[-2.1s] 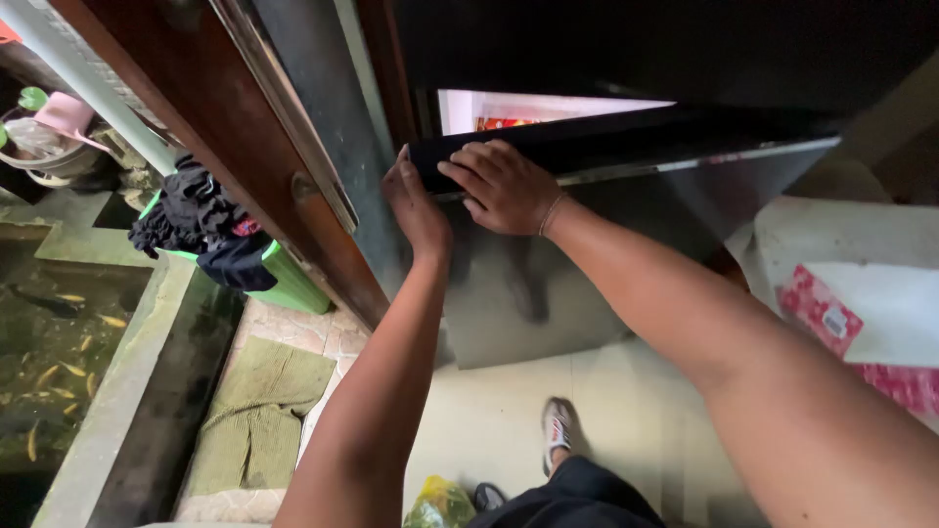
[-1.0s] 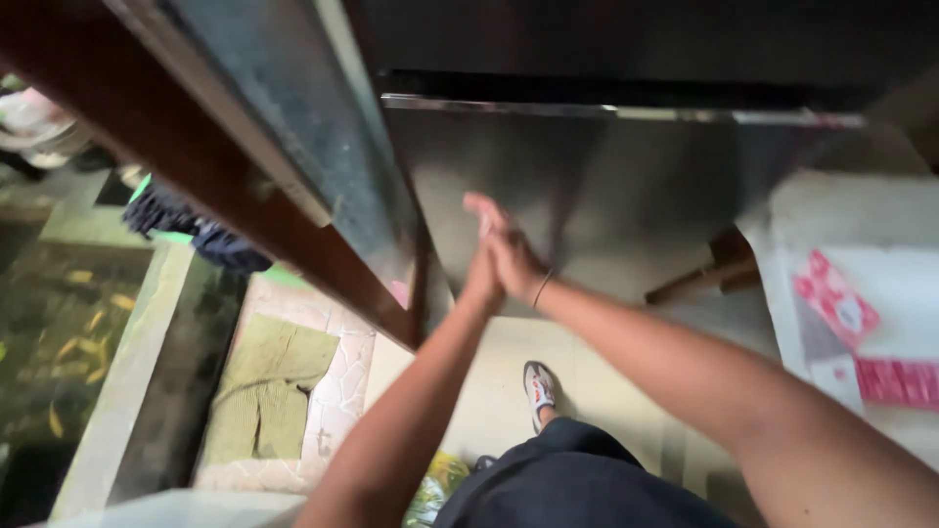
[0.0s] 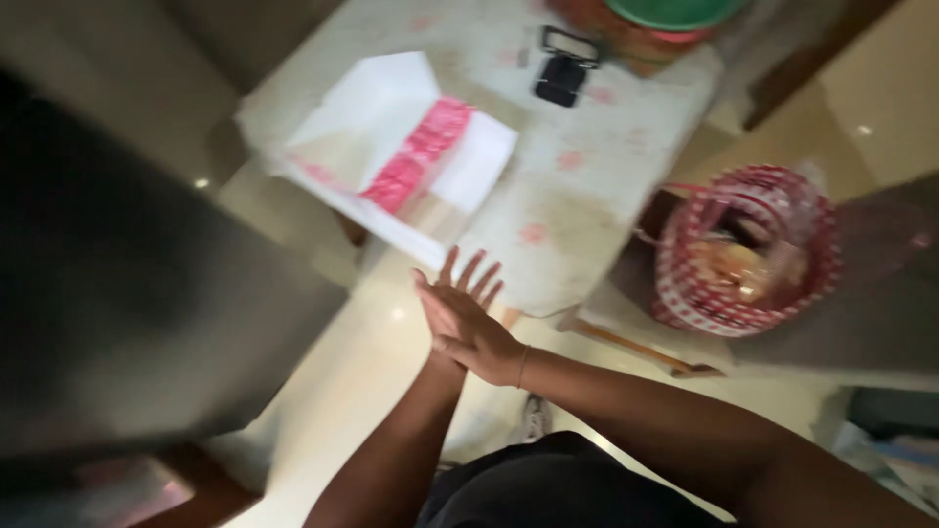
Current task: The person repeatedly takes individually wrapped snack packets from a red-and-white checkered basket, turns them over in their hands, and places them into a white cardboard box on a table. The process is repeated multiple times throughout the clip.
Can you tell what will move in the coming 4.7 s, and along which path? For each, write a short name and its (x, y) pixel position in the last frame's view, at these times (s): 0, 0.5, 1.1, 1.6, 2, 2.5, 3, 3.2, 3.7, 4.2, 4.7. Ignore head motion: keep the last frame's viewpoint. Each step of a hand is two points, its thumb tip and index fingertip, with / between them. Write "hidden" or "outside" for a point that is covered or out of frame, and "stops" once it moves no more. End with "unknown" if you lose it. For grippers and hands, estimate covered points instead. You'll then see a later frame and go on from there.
left hand: (414, 275)/(457, 247) (612, 242)/(643, 239) (526, 182)/(541, 203) (572, 173)/(620, 183) (699, 190)/(721, 216) (673, 276)/(675, 249) (662, 294)/(661, 266) (663, 294)/(662, 266) (665, 295)/(662, 271) (663, 295)/(661, 271) (691, 282)/(688, 247)
right hand: (442, 331)/(428, 270) (627, 239)/(617, 214) (572, 211)/(553, 210) (549, 218)/(552, 202) (701, 234)/(715, 198) (714, 314)/(703, 320) (722, 288)/(737, 269) (740, 287)/(742, 268) (703, 345)/(706, 351) (781, 257)/(773, 239) (742, 361)/(751, 363)

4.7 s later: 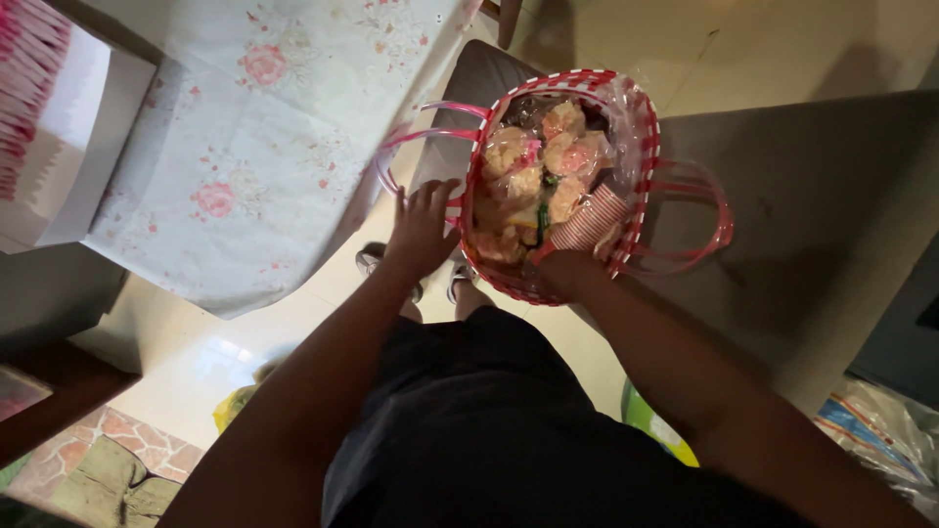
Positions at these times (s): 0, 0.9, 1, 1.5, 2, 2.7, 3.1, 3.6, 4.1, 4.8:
pink and white wrapped snack packet: hidden (524, 204) (525, 199) (428, 252) (236, 410) (82, 510) (67, 436) (57, 380) (59, 399) (60, 393)
left hand: (460, 230)/(456, 182) (506, 213)/(504, 209) (498, 207)/(497, 209) (409, 257)/(417, 234) (217, 422)/(213, 390) outside (50, 470)/(74, 469) (30, 439)/(64, 422) (97, 418)/(108, 413) (36, 432)/(62, 426)
right hand: (544, 290)/(556, 288) (530, 208)/(520, 206) (528, 207)/(523, 206) (439, 283)/(432, 255) (221, 395)/(223, 374) (56, 489)/(76, 478) (43, 405)/(64, 396) (59, 332)/(79, 326) (83, 384)/(71, 374) (49, 353)/(76, 347)

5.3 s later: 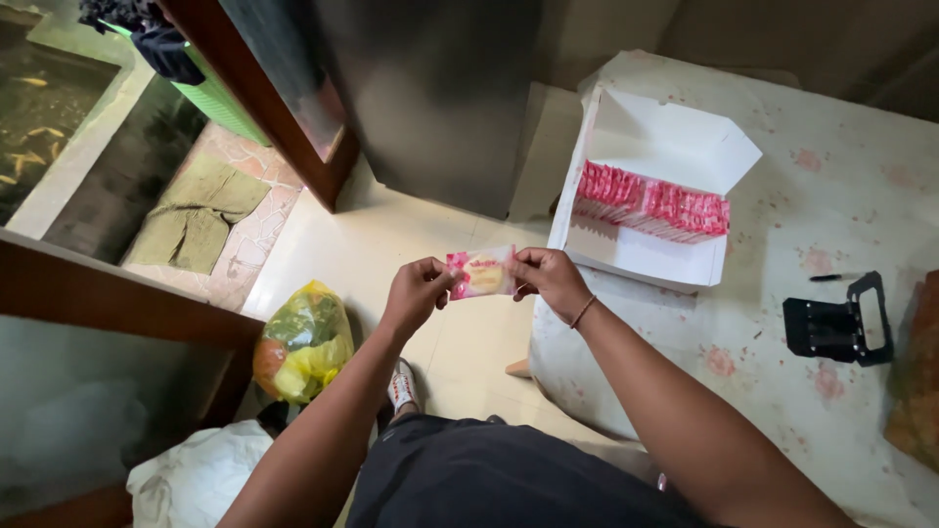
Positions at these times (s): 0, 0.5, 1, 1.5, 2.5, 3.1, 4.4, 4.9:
pink and white wrapped snack packet: (481, 273) (427, 219) (378, 190) (370, 180) (358, 167) (349, 158) (348, 162) (357, 183)
left hand: (460, 270)/(452, 281) (402, 214)/(393, 225) (349, 187)/(351, 194) (335, 188)/(342, 184) (338, 169)/(345, 165) (320, 154)/(325, 160) (314, 153)/(323, 155) (326, 166)/(331, 162)
right hand: (511, 260)/(511, 272) (459, 211)/(460, 222) (409, 194)/(408, 200) (393, 179)/(396, 187) (379, 163)/(380, 168) (376, 160)/(377, 162) stops

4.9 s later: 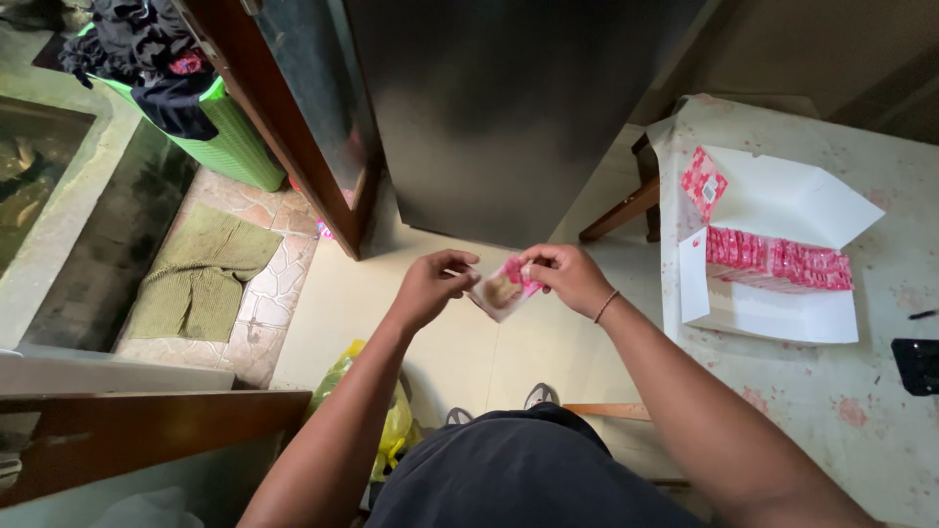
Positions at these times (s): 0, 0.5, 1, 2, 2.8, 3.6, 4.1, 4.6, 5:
pink and white wrapped snack packet: (503, 289) (509, 253) (551, 267) (750, 354) (703, 293) (657, 285) (660, 285) (669, 276) (676, 269)
left hand: (472, 274)/(472, 266) (486, 267)/(479, 267) (525, 279)/(513, 289) (740, 358)/(725, 365) (650, 297)/(640, 276) (656, 281)/(644, 264) (660, 286)/(638, 266) (696, 263)/(697, 252) (729, 297)/(776, 324)
right hand: (527, 266)/(519, 262) (536, 275)/(531, 277) (584, 285)/(584, 295) (766, 362)/(757, 364) (694, 301)/(708, 296) (660, 277)/(655, 271) (672, 292)/(673, 276) (744, 319)/(734, 268) (723, 332)/(733, 301)

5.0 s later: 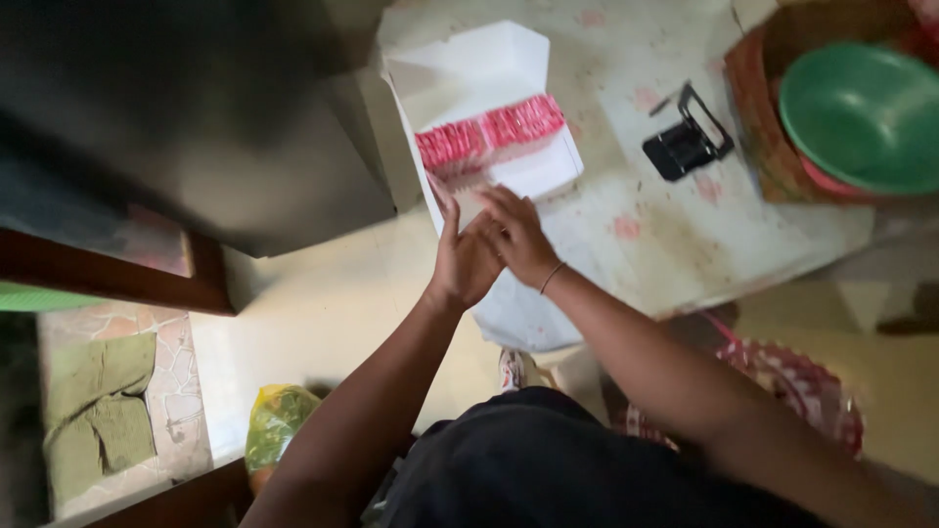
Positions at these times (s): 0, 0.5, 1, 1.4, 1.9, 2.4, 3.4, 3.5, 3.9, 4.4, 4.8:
pink and white wrapped snack packet: hidden hidden hidden hidden hidden hidden (752, 418) (753, 422) (765, 421) (702, 395) (554, 369)
left hand: (445, 201)/(513, 199) (547, 321)/(591, 334) (699, 398)/(697, 428) (714, 395)/(702, 399) (666, 444)/(667, 448) (675, 449)/(693, 460) (691, 431)/(680, 392) (694, 429)/(683, 398) (724, 411)/(723, 422) (672, 408)/(664, 415) (525, 370)/(529, 372)
right hand: (484, 228)/(481, 195) (533, 357)/(546, 317) (790, 472)/(761, 484) (809, 443)/(785, 467) (699, 411)/(696, 412) (709, 369)/(716, 345) (746, 425)/(743, 414) (753, 416)/(742, 416) (766, 421)/(763, 421) (711, 392)/(704, 384) (576, 372)/(565, 367)

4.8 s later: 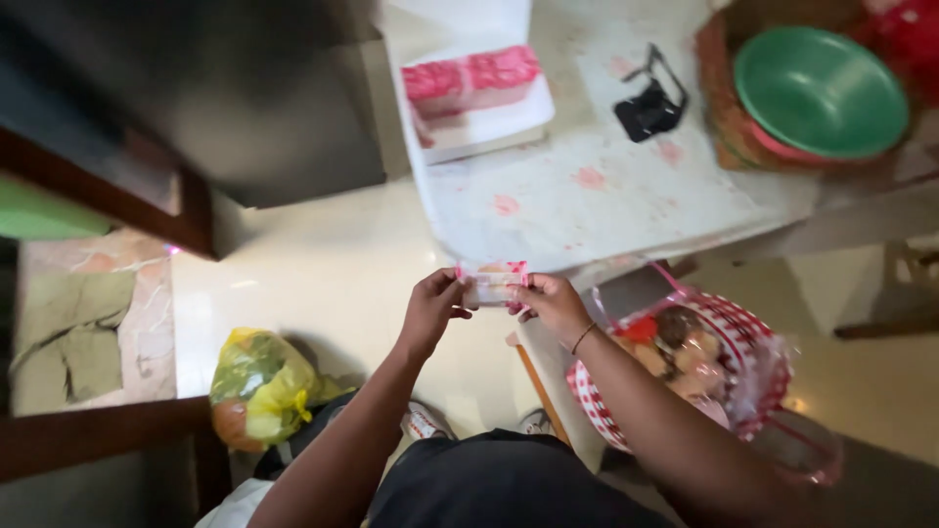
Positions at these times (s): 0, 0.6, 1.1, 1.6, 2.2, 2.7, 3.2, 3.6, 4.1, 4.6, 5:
pink and white wrapped snack packet: (493, 285) (347, 268) (293, 249) (280, 177) (302, 161) (287, 139) (249, 115) (232, 118) (244, 115) (267, 107) (288, 105)
left hand: (463, 279)/(468, 283) (320, 283)/(325, 288) (267, 259)/(274, 250) (246, 185)/(253, 195) (290, 163)/(294, 161) (261, 142)/(266, 142) (219, 126)/(227, 138) (197, 131)/(205, 134) (206, 134)/(218, 132) (248, 113)/(252, 123) (232, 119)/(258, 139)
right hand: (515, 290)/(507, 289) (362, 265)/(361, 261) (330, 239)/(299, 234) (298, 162)/(304, 167) (293, 135)/(292, 128) (311, 137)/(318, 145) (277, 103)/(285, 113) (267, 109)/(270, 115) (270, 101)/(271, 100) (291, 96)/(292, 104) (307, 97)/(306, 102)

